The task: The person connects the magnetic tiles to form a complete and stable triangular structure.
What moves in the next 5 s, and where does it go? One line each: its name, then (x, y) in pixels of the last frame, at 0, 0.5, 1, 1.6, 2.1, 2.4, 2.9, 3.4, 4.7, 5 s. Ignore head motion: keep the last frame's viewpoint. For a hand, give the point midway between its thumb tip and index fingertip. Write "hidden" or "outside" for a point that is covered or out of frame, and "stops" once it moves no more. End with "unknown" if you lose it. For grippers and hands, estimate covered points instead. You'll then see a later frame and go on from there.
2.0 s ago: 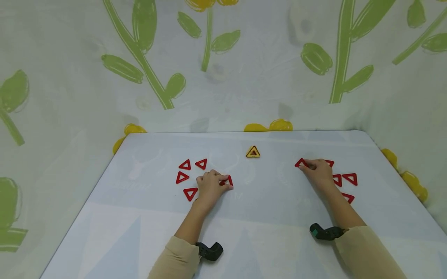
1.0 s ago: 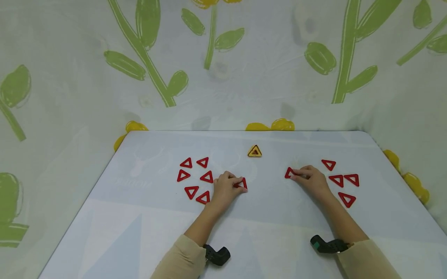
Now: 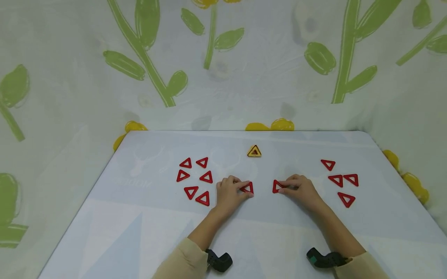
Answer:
red and yellow triangular magnetic tile: (248, 188) (251, 193) (252, 197) stops
red and yellow triangular magnetic tile: (277, 187) (270, 194) (265, 198) stops
red and yellow triangular magnetic tile: (203, 199) (203, 199) (203, 199) (203, 199) (203, 199) (203, 199) (203, 199) (203, 199) (210, 201) (213, 202)
left hand: (250, 189) (253, 194) (254, 198) (256, 198) (256, 198) (255, 199) (241, 201) (218, 198) (207, 202) (210, 204)
right hand: (280, 187) (271, 195) (267, 199) stops

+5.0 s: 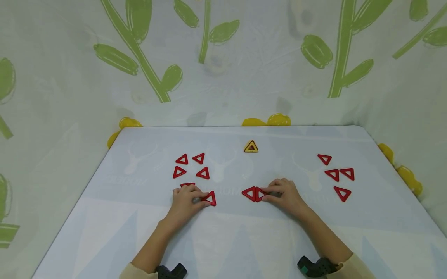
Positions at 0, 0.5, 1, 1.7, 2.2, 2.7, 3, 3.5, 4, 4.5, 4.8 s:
red and yellow triangular magnetic tile: (210, 198) (218, 199) (226, 200) (237, 201) (242, 200) stops
left hand: (207, 201) (216, 201) (224, 202) (235, 202) (240, 201) (241, 201) (238, 198) (221, 184) (202, 173) (203, 174) (209, 175)

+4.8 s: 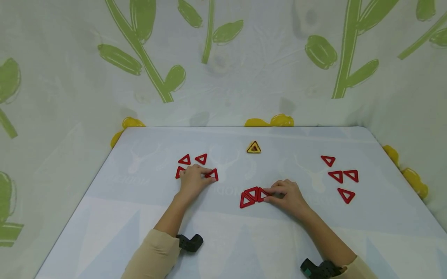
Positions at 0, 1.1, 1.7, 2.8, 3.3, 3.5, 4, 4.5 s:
red and yellow triangular magnetic tile: (246, 201) (246, 201) (246, 201) (246, 201) (249, 203) (251, 202) (253, 202) (255, 202)
red and yellow triangular magnetic tile: (213, 175) (234, 179) (242, 182) (248, 185) stops
left hand: (212, 175) (233, 178) (241, 182) (244, 184) (243, 186) stops

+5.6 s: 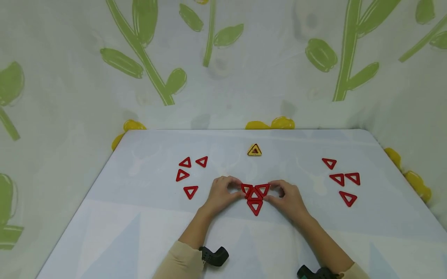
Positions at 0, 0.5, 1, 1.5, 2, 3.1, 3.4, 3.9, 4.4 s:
red and yellow triangular magnetic tile: (262, 190) (261, 190) (258, 191) (257, 191) (258, 192) (257, 194) (255, 194) (253, 192) (252, 191)
red and yellow triangular magnetic tile: (255, 206) (255, 206) (255, 206) (255, 205) (256, 206) (261, 207) (261, 204) (263, 198) (262, 195)
red and yellow triangular magnetic tile: (247, 189) (248, 190) (253, 190) (253, 190) (253, 191) (251, 196) stops
left hand: (241, 190) (245, 191) (250, 195) stops
right hand: (265, 191) (262, 192) (262, 195) (260, 197) (260, 197) (257, 205) (260, 202) (264, 198) (262, 197)

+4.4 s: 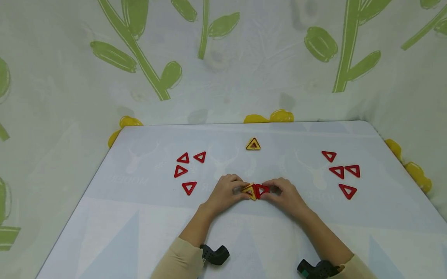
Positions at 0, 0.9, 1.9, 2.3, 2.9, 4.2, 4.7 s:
red and yellow triangular magnetic tile: (252, 192) (252, 192) (252, 188) (252, 180) (253, 167) (254, 157) (254, 157)
red and yellow triangular magnetic tile: (251, 187) (251, 187) (249, 184) (250, 178) (251, 164) (252, 154) (252, 154)
red and yellow triangular magnetic tile: (261, 191) (256, 190) (255, 185) (255, 178) (255, 165) (256, 155) (256, 155)
red and yellow triangular magnetic tile: (250, 191) (252, 191) (252, 188) (252, 181) (252, 167) (254, 157) (254, 157)
left hand: (249, 193) (248, 193) (246, 189) (245, 183) (247, 169) (244, 162) (230, 168)
right hand: (261, 192) (258, 192) (257, 191) (256, 182) (257, 169) (262, 161) (273, 167)

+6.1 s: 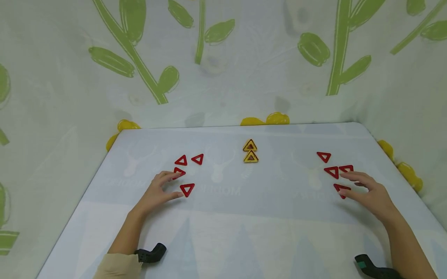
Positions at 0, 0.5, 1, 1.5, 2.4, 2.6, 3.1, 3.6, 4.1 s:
red triangular magnetic tile: (187, 189) (187, 189) (188, 189) (190, 190) (201, 192) (203, 193) (212, 193) (218, 193) (224, 193)
red triangular magnetic tile: (342, 190) (342, 190) (342, 191) (341, 195) (327, 196) (323, 196) (316, 196) (308, 195) (299, 195)
left hand: (181, 185) (182, 189) (185, 192) (188, 192) (197, 194) (200, 194) (209, 196) (215, 195) (221, 195)
right hand: (341, 183) (345, 189) (340, 192) (341, 197) (330, 198) (327, 197) (318, 198) (311, 198) (301, 197)

